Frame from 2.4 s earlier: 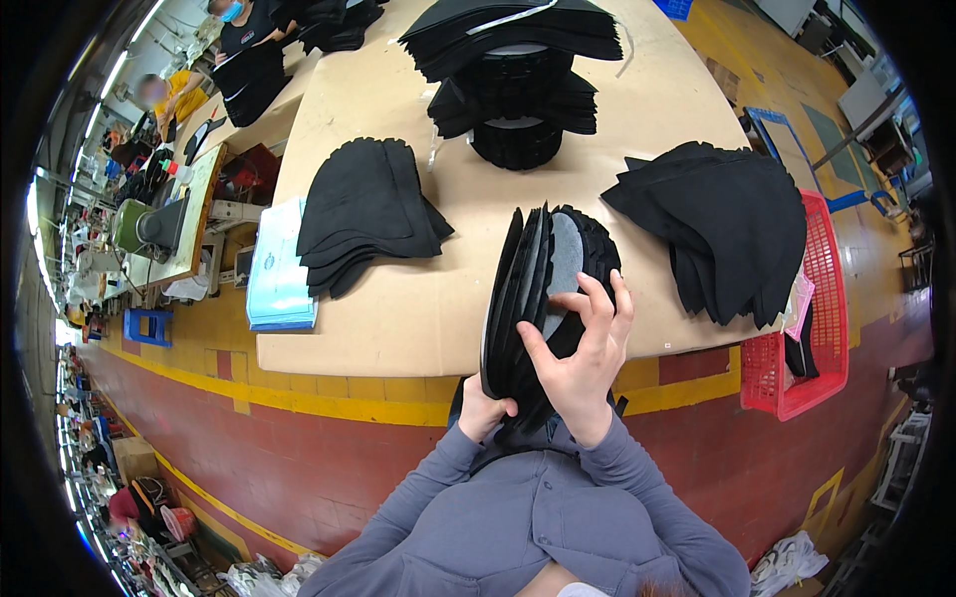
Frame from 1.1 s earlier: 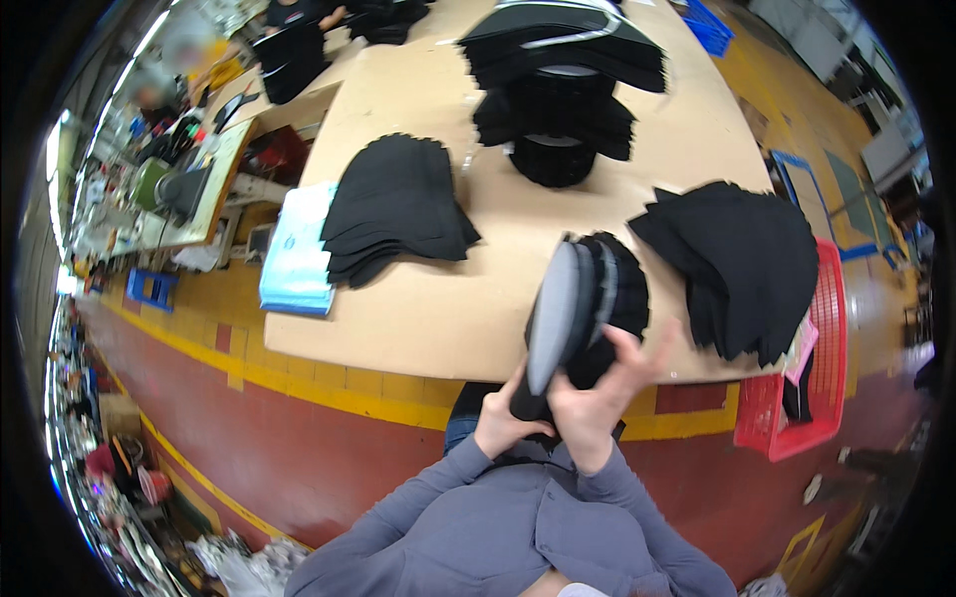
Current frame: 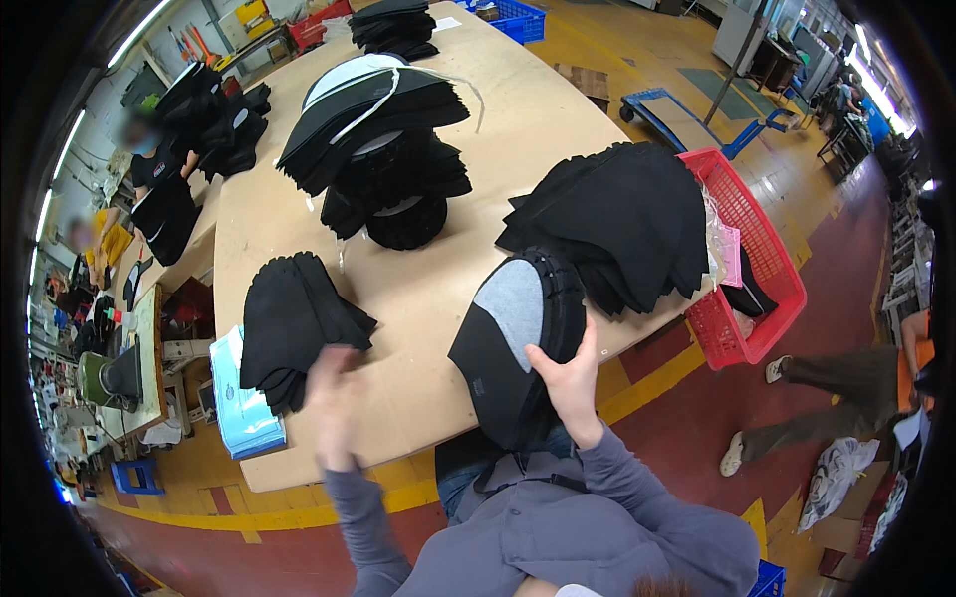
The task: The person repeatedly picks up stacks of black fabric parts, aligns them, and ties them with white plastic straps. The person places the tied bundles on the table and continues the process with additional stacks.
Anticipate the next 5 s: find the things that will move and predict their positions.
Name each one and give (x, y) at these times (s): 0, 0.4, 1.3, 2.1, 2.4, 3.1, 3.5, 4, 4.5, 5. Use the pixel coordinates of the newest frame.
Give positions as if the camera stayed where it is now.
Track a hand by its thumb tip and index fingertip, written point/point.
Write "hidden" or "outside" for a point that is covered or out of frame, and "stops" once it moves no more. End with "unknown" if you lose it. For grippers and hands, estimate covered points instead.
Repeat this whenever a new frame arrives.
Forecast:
stack of black fabric parts: (521, 346) (441, 331) (410, 414) (406, 416) (454, 367) (463, 278) (434, 296) stops
stack of black fabric parts: (624, 213) (624, 213) (624, 213) (624, 213) (624, 213) (624, 213) (643, 199) (627, 206) (553, 265) (485, 375)
left hand: (357, 389)/(326, 353) (478, 385)/(426, 338) (407, 429)/(394, 410) (399, 408)/(383, 394) (422, 385)/(411, 362) (391, 304)/(391, 306) (383, 358)/(370, 346) (428, 366)/(431, 357) (497, 329)/(497, 295) (451, 404)/(391, 352)
right hand: (528, 347)/(569, 307) (494, 336)/(467, 314) (463, 388)/(455, 312) (483, 380)/(486, 363) (507, 339)/(514, 315) (635, 242)/(671, 237) (681, 210)/(690, 194) (673, 232)/(679, 217) (623, 307)/(638, 265) (608, 291)/(550, 292)

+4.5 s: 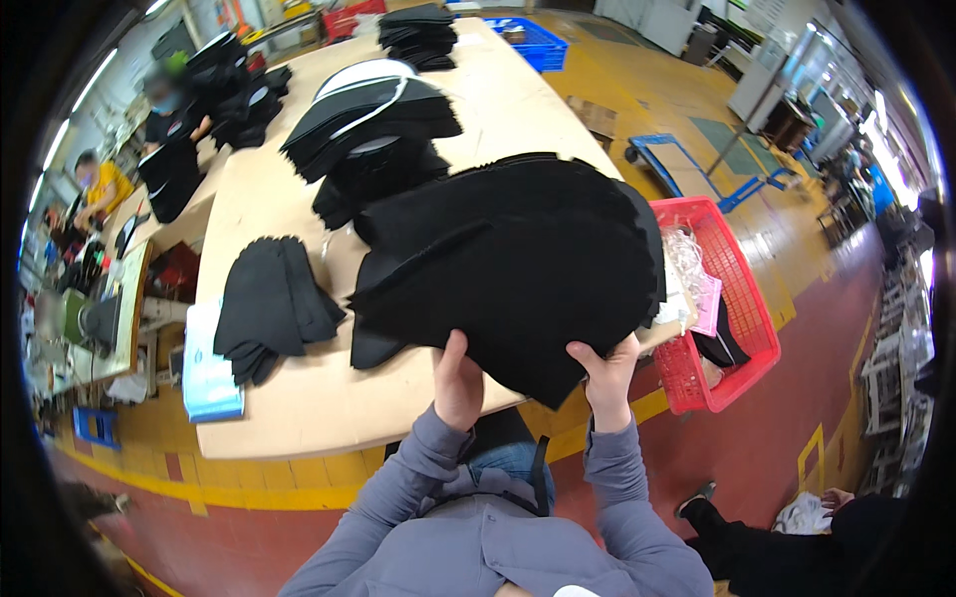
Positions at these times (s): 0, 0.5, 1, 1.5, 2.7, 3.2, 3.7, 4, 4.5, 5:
stack of black fabric parts: (515, 284) (434, 376) (442, 361) (480, 368) (466, 405) (432, 407) (432, 407) (432, 407) (432, 407) hidden
stack of black fabric parts: hidden (582, 244) (582, 244) (582, 244) (592, 243) (525, 273) (457, 363) (442, 343) (453, 379) (462, 408)
left hand: (456, 337)/(463, 306) (398, 398)/(353, 341) (398, 435)/(374, 394) (409, 418)/(393, 382) (417, 404)/(421, 401) (424, 378)/(365, 332) (413, 389)/(403, 350) (409, 362)/(394, 329) (398, 381)/(402, 363) (408, 435)/(395, 406)
right hand: (580, 334)/(602, 296) (572, 319)/(515, 312) (490, 388)/(495, 351) (529, 392)/(547, 349) (637, 262)/(664, 245) (568, 327)/(602, 280) (493, 368)/(510, 318) (480, 337)/(499, 295) (506, 358)/(507, 336) (588, 319)/(607, 300)

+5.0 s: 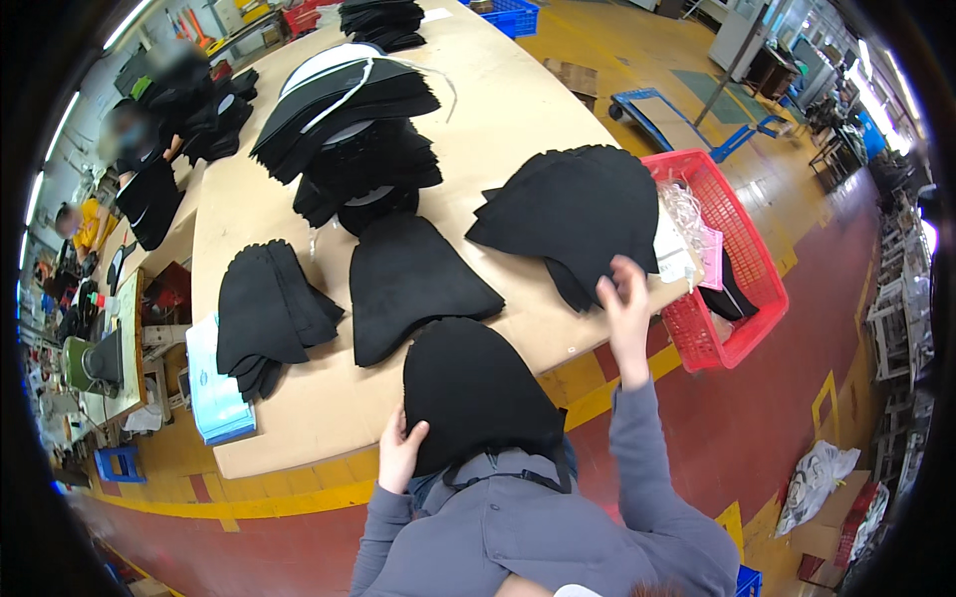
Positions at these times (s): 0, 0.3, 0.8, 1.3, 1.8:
stack of black fabric parts: (578, 213) (571, 212) (533, 215) (492, 432) (490, 312)
left hand: (424, 424)/(406, 396) (404, 407)/(379, 381) (428, 355)/(422, 328) (455, 373)/(399, 319) (401, 403)/(356, 353)
right hand: (595, 285)/(612, 263) (593, 224)/(632, 207) (578, 231)/(599, 203) (550, 315)/(527, 282) (555, 335)/(570, 303)

